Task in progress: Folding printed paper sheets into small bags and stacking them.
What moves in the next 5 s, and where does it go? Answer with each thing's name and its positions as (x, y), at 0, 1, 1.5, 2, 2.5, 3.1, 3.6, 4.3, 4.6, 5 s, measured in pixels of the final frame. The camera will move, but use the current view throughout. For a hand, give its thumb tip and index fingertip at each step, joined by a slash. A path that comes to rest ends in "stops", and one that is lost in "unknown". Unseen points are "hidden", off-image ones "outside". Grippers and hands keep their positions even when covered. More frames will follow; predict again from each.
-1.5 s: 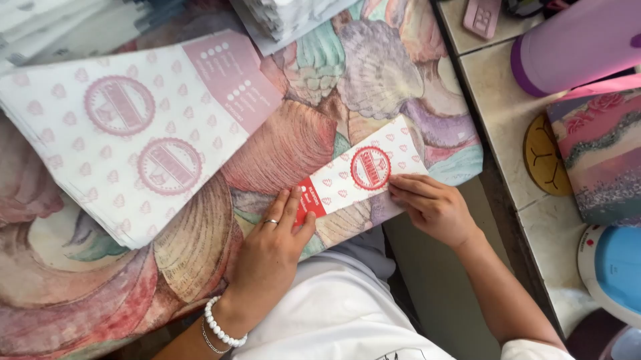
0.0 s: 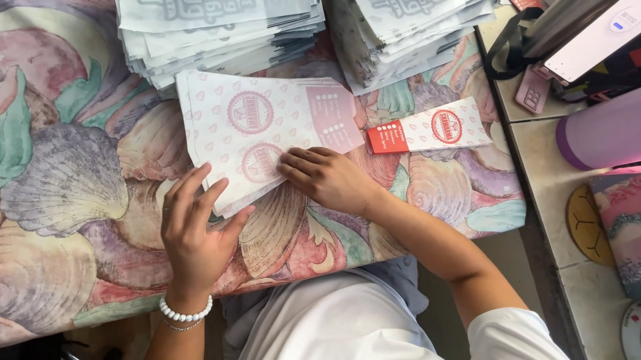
printed paper sheet with red logos: (265, 130) (258, 123) (272, 121) (262, 140) (396, 87) (365, 203) (377, 190) (386, 186) (380, 189) (395, 179)
left hand: (250, 205)/(225, 182) (257, 196)/(233, 178) (250, 180)/(253, 176) (255, 172)/(249, 154) (278, 203)/(268, 176) (346, 210)/(324, 192) (324, 198)/(325, 189) (336, 192)/(335, 179) (338, 190)/(339, 185) (349, 180)/(345, 170)
right hand: (288, 179)/(278, 167) (299, 142)/(300, 135) (307, 139)/(304, 130) (281, 154)/(276, 136) (440, 152)/(440, 141) (374, 268)/(375, 238) (443, 196)/(481, 165) (457, 196)/(499, 171) (452, 196)/(483, 171) (447, 191)/(480, 164)

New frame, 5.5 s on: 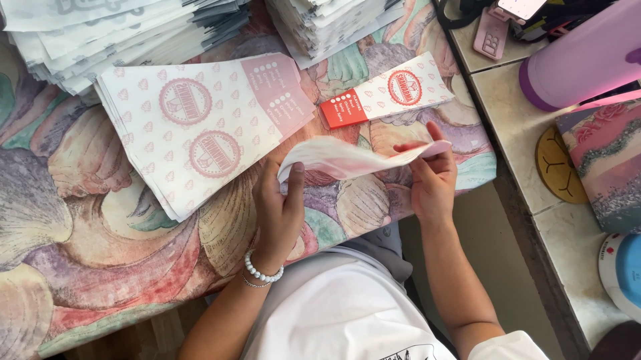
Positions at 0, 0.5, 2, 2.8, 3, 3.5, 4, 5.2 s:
printed paper sheet with red logos: (353, 160) (354, 151) (349, 147) (346, 222) (341, 218) stops
left hand: (294, 164)/(299, 162) (297, 158)/(298, 152) (282, 167)/(294, 165) (293, 186)/(295, 165) (293, 174)/(297, 177) (281, 174)/(288, 179) (278, 180)/(281, 190) (295, 198)/(299, 172)
right hand: (411, 159)/(433, 125) (412, 157)/(427, 127) (382, 132)/(388, 117) (335, 168)/(338, 168) (327, 168)/(330, 168) (332, 169)/(332, 173) (329, 179)/(318, 179) (378, 166)/(364, 165)

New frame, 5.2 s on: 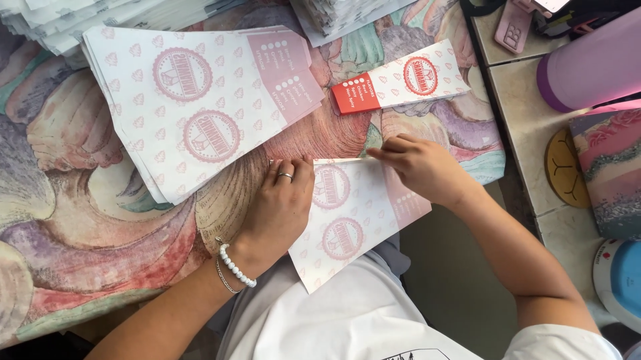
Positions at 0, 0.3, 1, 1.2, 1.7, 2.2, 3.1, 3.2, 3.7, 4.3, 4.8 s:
left hand: (300, 187)/(306, 160) (302, 188)/(310, 159) (309, 191)/(330, 157) (308, 193)/(335, 161) (313, 194)/(335, 164) (322, 194)/(349, 160) (340, 189)/(355, 159) (339, 188)/(354, 158) (323, 189)/(325, 160) (324, 194)/(336, 162) (331, 193)/(351, 163)
right hand: (388, 158)/(373, 156) (392, 161)/(386, 166) (399, 166)/(378, 161) (398, 170)/(377, 164) (401, 171)/(361, 160) (403, 173)/(394, 168) (399, 185)/(383, 159) (400, 183)/(381, 159) (403, 185)/(379, 159) (405, 189)/(394, 161) (406, 188)/(385, 159)

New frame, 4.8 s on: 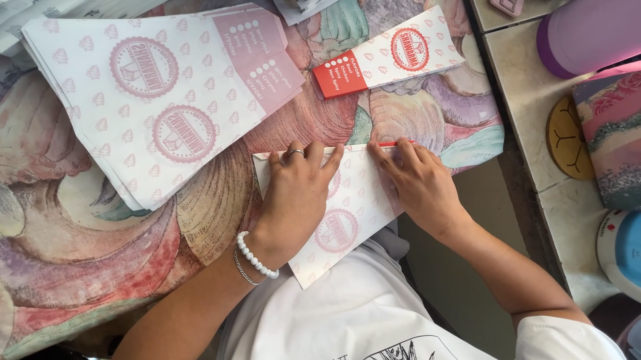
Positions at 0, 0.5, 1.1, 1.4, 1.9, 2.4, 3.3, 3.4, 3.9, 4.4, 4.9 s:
printed paper sheet with red logos: (340, 201) (348, 201) (394, 155) (381, 100) (376, 102) (365, 147) (365, 150) (366, 146) (374, 155) (373, 154) (371, 160)
left hand: (318, 184)/(337, 151) (349, 166)/(348, 142) (362, 142)/(358, 127) (315, 128)/(307, 131) (339, 202)/(323, 159) (289, 150)/(289, 139) (285, 183)/(296, 170) (286, 187)/(299, 174) (288, 199)/(299, 191) (292, 199)/(297, 195) (289, 197)/(293, 196)
right hand: (397, 173)/(374, 143) (442, 154)/(450, 105) (547, 148)/(566, 84) (442, 155)/(463, 82) (437, 116)/(435, 110) (367, 109)/(364, 103) (325, 216)/(303, 201) (324, 215)/(300, 199) (330, 217)/(309, 207) (323, 212)/(309, 198) (328, 195)/(324, 194)

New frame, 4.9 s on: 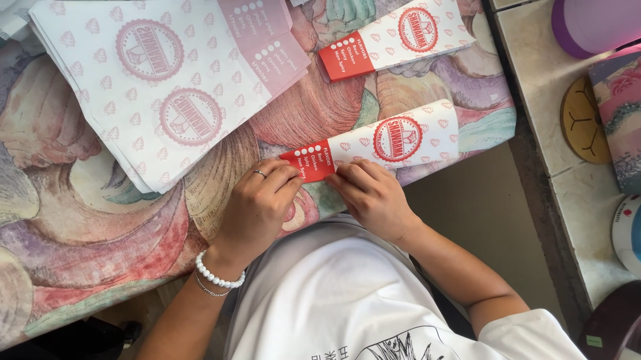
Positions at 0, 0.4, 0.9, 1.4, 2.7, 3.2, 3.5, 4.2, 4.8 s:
left hand: (296, 181)/(301, 181) (293, 179)/(298, 178) (293, 188)/(302, 186) (295, 186)/(302, 185) (286, 186)/(307, 172) (294, 179)/(307, 174) (300, 178)/(305, 172) (306, 180)/(315, 181) (300, 188)/(312, 183)
right hand: (335, 180)/(332, 179) (336, 179)/(334, 177) (336, 189)/(327, 181) (357, 181)/(355, 176) (387, 181)/(374, 172) (370, 186)/(338, 174) (340, 186)/(334, 177) (340, 180)/(336, 174) (349, 183)/(348, 182)

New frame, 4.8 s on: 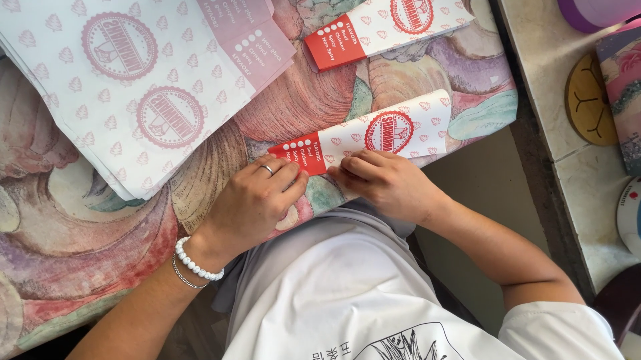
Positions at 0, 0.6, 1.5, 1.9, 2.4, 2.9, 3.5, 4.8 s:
left hand: (292, 185)/(304, 179) (297, 174)/(305, 175) (278, 190)/(314, 165) (290, 197)/(312, 170) (296, 196)/(320, 169) (300, 198)/(323, 170) (307, 207)/(318, 172) (308, 201)/(325, 176)
right hand: (342, 178)/(342, 176) (389, 171)/(386, 164) (405, 164)/(396, 153) (334, 146)/(321, 132) (417, 110)/(412, 91) (379, 178)/(365, 161) (385, 181)/(343, 170) (403, 176)/(375, 164)

